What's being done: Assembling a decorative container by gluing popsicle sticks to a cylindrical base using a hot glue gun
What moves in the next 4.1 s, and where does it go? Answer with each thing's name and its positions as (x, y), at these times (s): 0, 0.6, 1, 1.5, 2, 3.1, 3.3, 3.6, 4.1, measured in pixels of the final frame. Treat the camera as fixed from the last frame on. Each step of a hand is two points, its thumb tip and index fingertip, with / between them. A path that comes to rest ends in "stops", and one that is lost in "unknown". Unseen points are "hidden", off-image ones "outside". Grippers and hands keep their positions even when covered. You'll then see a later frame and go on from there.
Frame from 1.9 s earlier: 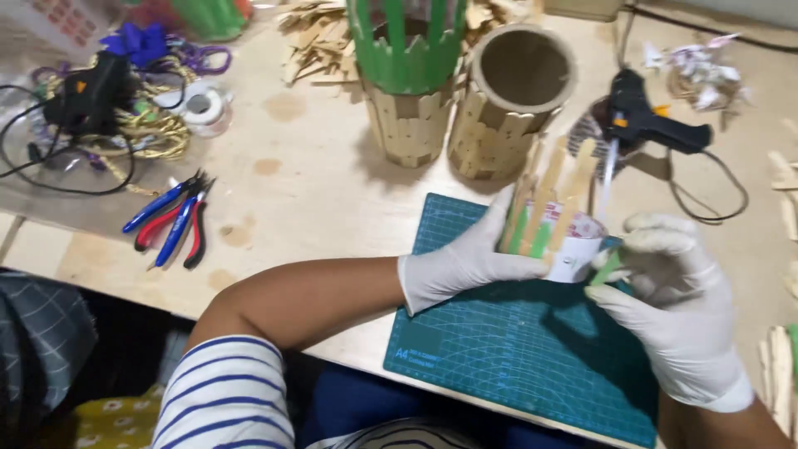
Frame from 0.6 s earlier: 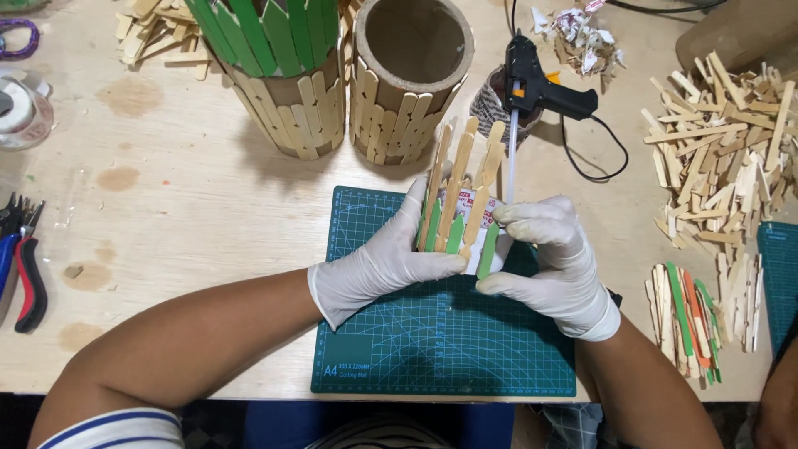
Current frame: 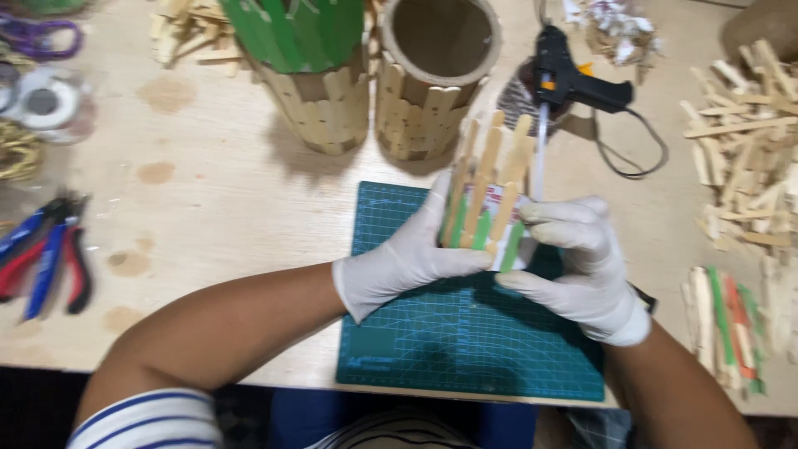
tape roll core with glued popsicle sticks: (489, 221) (485, 222) (486, 222) (487, 221) (486, 223) (497, 246) (494, 253) (488, 234) (496, 219)
short green pointed stick: (511, 247) (505, 248) (507, 251) (507, 248) (504, 250) (508, 278) (487, 281) (500, 273) (498, 240)
black hot glue gun: (569, 79) (569, 79) (569, 79) (569, 79) (569, 79) (569, 79) (563, 76) (596, 62) (691, 208)
left hand: (501, 269)/(484, 160) (498, 271)/(481, 161) (495, 270)/(483, 160) (497, 267)/(484, 158) (495, 267)/(482, 157) (492, 294)/(478, 162) (493, 311)/(488, 173) (486, 292)/(479, 167) (498, 263)/(478, 157)
right hand: (494, 283)/(534, 238) (485, 276)/(525, 242) (486, 275)/(527, 244) (485, 272)/(526, 240) (484, 273)/(524, 238) (584, 128)/(598, 53) (582, 129)/(579, 58) (593, 121)/(597, 60) (609, 230)/(620, 195)

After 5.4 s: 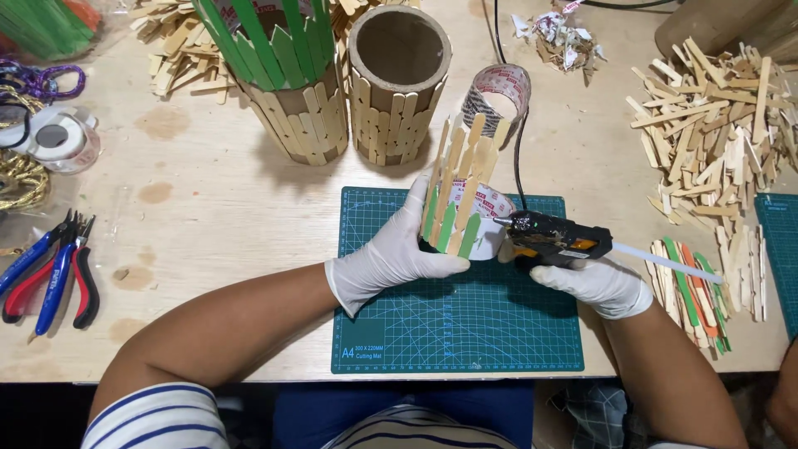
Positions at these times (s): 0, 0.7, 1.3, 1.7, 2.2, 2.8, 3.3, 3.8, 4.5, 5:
tape roll core with glued popsicle sticks: (466, 216) (468, 218) (473, 212) (464, 201) stops
short green pointed stick: (469, 236) (474, 242) (479, 235) (468, 222) stops
left hand: (470, 270)/(452, 163) (476, 277)/(455, 160) (474, 258)/(451, 156) (471, 253)/(438, 153) (461, 241)/(438, 153) (458, 242)/(439, 157) (467, 250)/(433, 151) (458, 241)/(437, 156) stops
right hand: (515, 276)/(504, 230) (530, 275)/(523, 226) (515, 274)/(520, 226) (522, 271)/(509, 231) (545, 266)/(508, 232) (540, 274)/(511, 230) (526, 274)/(512, 238) (541, 275)/(518, 227) stops

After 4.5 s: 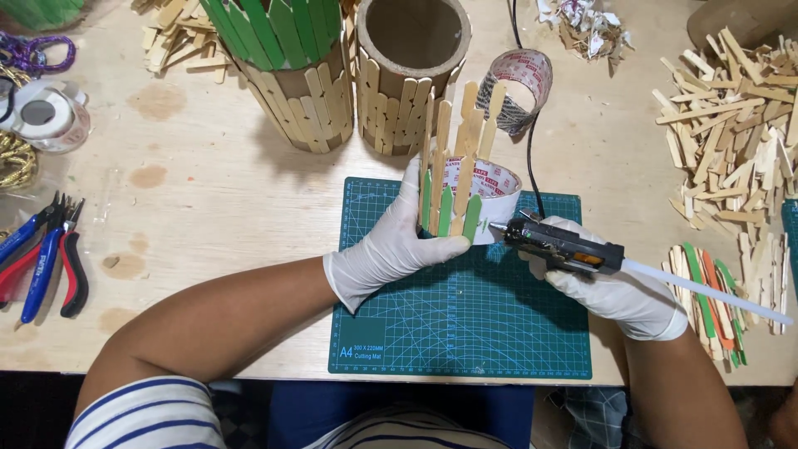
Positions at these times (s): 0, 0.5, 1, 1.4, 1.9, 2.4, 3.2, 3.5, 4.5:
tape roll core with glued popsicle sticks: (469, 197) (468, 198) (468, 198) (468, 199) (468, 197) (467, 189) (476, 211) (491, 225) (483, 219)
short green pointed stick: (471, 218) (472, 219) (472, 218) (472, 218) (472, 218) (478, 210) (472, 236) (486, 252) (482, 248)
black hot glue gun: (562, 246) (562, 246) (563, 247) (563, 247) (562, 248) (557, 258) (541, 59) stops
left hand: (466, 242)/(445, 146) (467, 243)/(445, 145) (466, 242)/(446, 147) (466, 243)/(449, 152) (468, 242)/(449, 151) (472, 235)/(446, 137) (469, 266)/(460, 152) (486, 280)/(481, 161) (481, 271)/(475, 150)
right hand: (553, 278)/(532, 226) (549, 279)/(532, 227) (547, 277)/(533, 229) (547, 277)/(531, 228) (545, 267)/(541, 231) (582, 291)/(560, 241) (603, 103)/(602, 54) outside (656, 277)/(669, 270)

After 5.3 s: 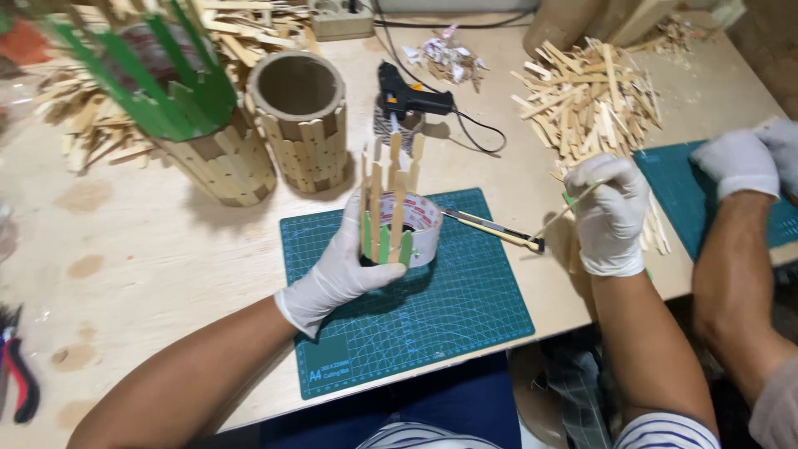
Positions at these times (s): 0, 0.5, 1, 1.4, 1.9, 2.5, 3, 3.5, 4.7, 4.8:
tape roll core with glued popsicle sticks: (399, 227) (393, 216) (401, 214) (403, 216) (404, 217) (406, 217) (406, 216) (406, 216) (393, 207) (393, 210)
short green pointed stick: (407, 248) (404, 234) (407, 233) (412, 236) (415, 238) (418, 239) (419, 238) (418, 238) (401, 225) (402, 227)
notched plain popsicle stick: (569, 207) (457, 232) (468, 213) (455, 212) (448, 213) (442, 210) (439, 209) (438, 208) (415, 193) (415, 193)
left hand: (412, 277)/(379, 178) (398, 262)/(370, 175) (403, 254)/(376, 172) (410, 254)/(380, 169) (411, 256)/(381, 170) (418, 261)/(388, 170) (422, 263)/(388, 170) (424, 263)/(390, 169) (396, 248)/(371, 170) (398, 248)/(370, 172)
right hand: (587, 185)/(591, 186) (492, 196)/(483, 193) (484, 190)/(491, 149) (465, 197)/(480, 155) (455, 210)/(470, 161) (445, 204)/(459, 153) (438, 206)/(455, 151) (436, 205)/(453, 151) (420, 255)/(425, 190) (415, 257)/(424, 196)

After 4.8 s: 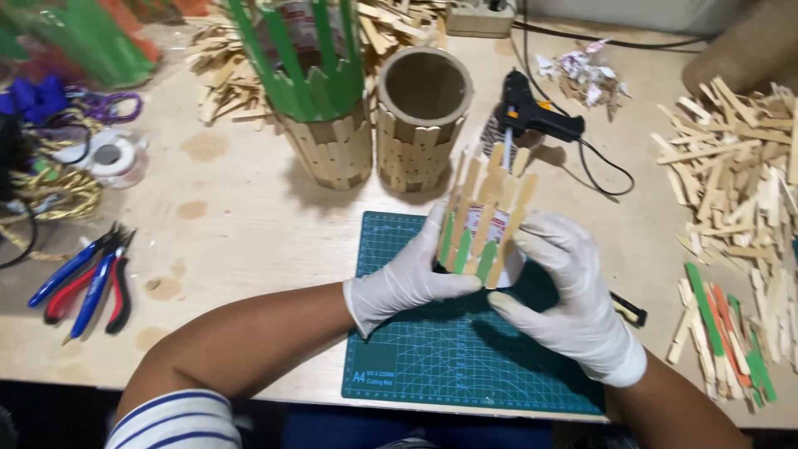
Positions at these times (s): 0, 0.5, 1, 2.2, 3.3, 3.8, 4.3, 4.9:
short green pointed stick: (486, 261) (487, 261) (488, 261) (483, 265) (474, 265) (472, 263) (470, 264) (464, 257)
black hot glue gun: (532, 111) (532, 111) (532, 111) (532, 111) (532, 111) (521, 110) (572, 101) (614, 151)
notched plain popsicle stick: (512, 231) (513, 232) (514, 233) (507, 236) (501, 236) (501, 221) (499, 222) (486, 222)
left hand: (477, 284)/(467, 192) (480, 284)/(469, 190) (484, 290)/(471, 188) (482, 299)/(471, 191) (490, 304)/(471, 186) (480, 296)/(468, 186) (477, 296)/(466, 185) (473, 292)/(461, 187)
right hand: (492, 296)/(524, 239) (485, 291)/(511, 241) (482, 290)/(508, 237) (479, 290)/(506, 244) (491, 304)/(496, 257) (544, 155)/(537, 97) (582, 137)/(579, 97) (567, 167)/(577, 154)

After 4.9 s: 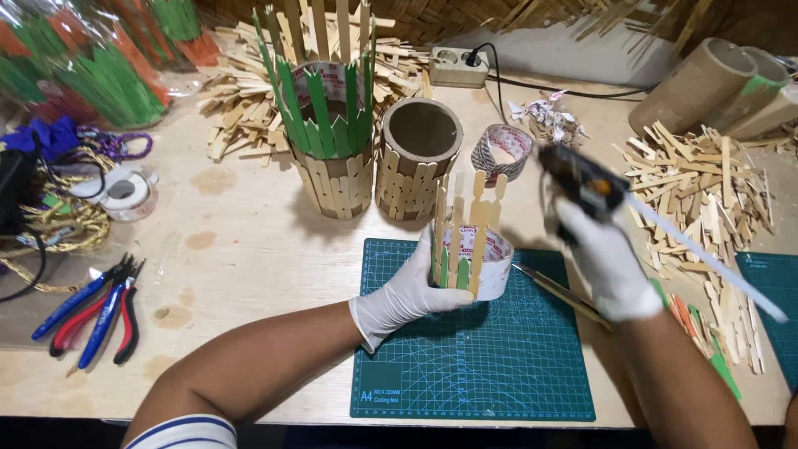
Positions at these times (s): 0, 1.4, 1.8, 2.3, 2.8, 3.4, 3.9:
black hot glue gun: (582, 180) (553, 303) (553, 307) (561, 293) (559, 301) stops
left hand: (473, 305)/(456, 212) (480, 286)/(458, 211) (471, 274)/(455, 210) (459, 269)/(447, 210) (458, 267)/(451, 207) (461, 273)/(453, 212) (462, 274)/(452, 213)
right hand: (545, 193)/(552, 183) (531, 322)/(501, 274) (525, 318)/(498, 278) (538, 316)/(513, 290) (526, 315)/(524, 293) (525, 312)/(521, 300) (521, 306)/(524, 302)

